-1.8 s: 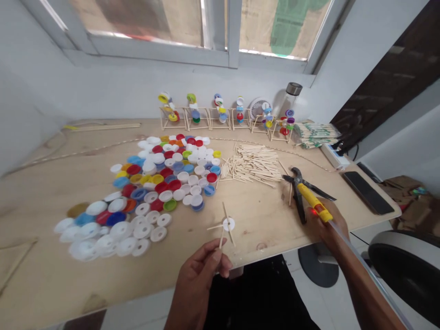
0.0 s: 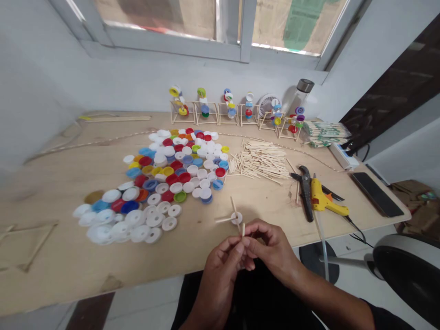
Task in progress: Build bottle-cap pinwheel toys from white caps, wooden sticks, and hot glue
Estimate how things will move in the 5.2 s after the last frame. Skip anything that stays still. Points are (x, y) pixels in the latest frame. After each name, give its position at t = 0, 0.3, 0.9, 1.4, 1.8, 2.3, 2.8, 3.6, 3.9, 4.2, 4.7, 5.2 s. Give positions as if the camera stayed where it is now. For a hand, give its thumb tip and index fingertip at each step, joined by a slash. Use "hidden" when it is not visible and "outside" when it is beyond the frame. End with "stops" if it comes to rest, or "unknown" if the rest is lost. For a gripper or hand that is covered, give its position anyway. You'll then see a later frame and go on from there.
short wooden stick: (243, 232) (253, 215) (245, 216) stops
left hand: (247, 243)/(253, 245) (226, 241)/(228, 232) (224, 226)/(230, 220) (223, 226)/(230, 220) (220, 228)/(231, 220) stops
right hand: (243, 241)/(241, 240) (252, 219)/(255, 223) (251, 217)/(246, 219) (250, 216)/(246, 219) (251, 216)/(246, 219) (251, 217)/(245, 219) (251, 218)/(246, 219) (251, 217)/(246, 219) (250, 218)/(245, 219) (250, 217)/(245, 219) (251, 218)/(246, 220) (253, 219)/(249, 218)

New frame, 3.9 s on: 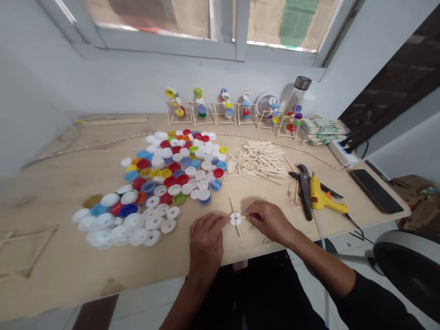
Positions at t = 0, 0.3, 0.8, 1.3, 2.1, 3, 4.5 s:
left hand: (218, 229)/(232, 221) (218, 228)/(231, 221) (218, 229)/(232, 223) (218, 231)/(232, 220) (237, 238)/(242, 220) (236, 238)/(238, 217) (223, 238)/(227, 218)
right hand: (249, 218)/(244, 220) (249, 218)/(244, 220) (250, 218)/(245, 220) (251, 219)/(248, 218) (256, 220)/(254, 221) (265, 216)/(258, 215) (252, 181)/(250, 180)

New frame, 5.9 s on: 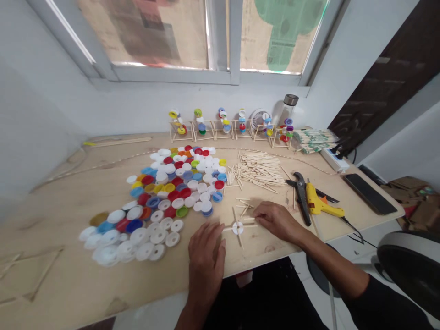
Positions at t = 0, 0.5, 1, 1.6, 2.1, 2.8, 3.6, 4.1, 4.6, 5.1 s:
short wooden stick: (250, 218) (248, 222) (248, 229) (248, 231) (248, 231) (248, 232) (248, 232) (238, 249) (222, 248) hidden
left hand: (221, 242)/(224, 226) (241, 250)/(235, 234) (228, 246)/(234, 234) (229, 246)/(235, 237) (229, 247)/(235, 238) (234, 250)/(241, 233) (236, 250)/(241, 233) (231, 256)/(238, 246) (223, 252)/(227, 250) (236, 250)/(242, 253)
right hand: (259, 218)/(255, 221) (254, 223)/(251, 226) (256, 229)/(253, 233) (257, 231)/(253, 234) (255, 232)/(252, 235) (255, 233)/(253, 236) (254, 233)/(252, 234) (247, 253)/(243, 254) (261, 241)/(255, 240) (314, 217)/(310, 215)

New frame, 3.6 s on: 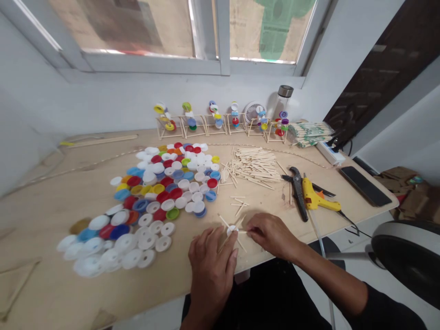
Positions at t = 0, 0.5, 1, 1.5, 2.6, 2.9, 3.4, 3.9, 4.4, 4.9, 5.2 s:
yellow hot glue gun: (313, 197) (313, 197) (313, 197) (312, 198) (313, 194) (335, 179) (290, 217) (273, 237) (268, 237) stops
short wooden stick: (243, 232) (233, 252) (216, 252) hidden hidden hidden hidden hidden hidden hidden hidden
left hand: (231, 251)/(237, 234) (225, 259)/(233, 249) (217, 257)/(221, 254) (231, 252)/(238, 255) (231, 255)/(238, 254) stops
right hand: (250, 233)/(248, 234) (242, 256)/(238, 257) (256, 242)/(251, 241) (312, 213)/(308, 211) (323, 202)/(318, 192) (328, 191)/(327, 183) (284, 229)/(279, 227) (268, 247)/(270, 250) stops

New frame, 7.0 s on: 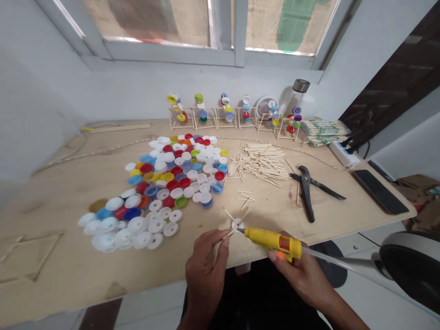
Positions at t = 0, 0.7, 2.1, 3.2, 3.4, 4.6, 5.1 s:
yellow hot glue gun: (277, 242) (277, 242) (308, 222) (320, 194) (320, 195) stops
short wooden stick: (230, 233) (230, 234) (227, 232) (229, 234) (230, 234) (248, 230) (248, 226)
left hand: (225, 243)/(229, 234) (225, 242)/(229, 234) (221, 235)/(221, 231) (224, 240)/(226, 234) (226, 240)/(230, 235) (229, 249)/(231, 242) (229, 238)/(235, 232)
right hand: (269, 253)/(271, 256) (269, 252)/(270, 257) (299, 230)/(296, 229) (324, 202)/(322, 188) (328, 205)/(325, 188) (245, 232)/(247, 236) (255, 228)/(251, 230)

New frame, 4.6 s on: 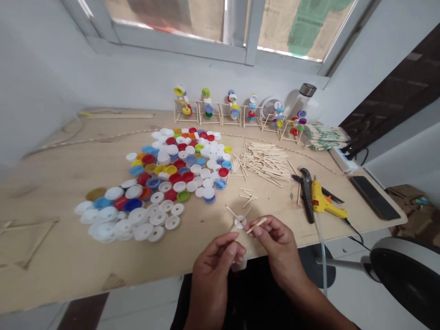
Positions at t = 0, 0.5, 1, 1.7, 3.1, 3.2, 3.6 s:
left hand: (235, 244)/(236, 238) (233, 234)/(239, 229) (235, 232)/(239, 228) (234, 232)/(240, 228) (234, 233)/(240, 227) (233, 233)/(239, 225) (242, 241)/(247, 223)
right hand: (253, 228)/(254, 232) (258, 225)/(253, 228) (254, 223)/(251, 228) (255, 223)/(249, 226) (254, 222)/(249, 225) (256, 220)/(253, 222) (268, 223)/(263, 225)

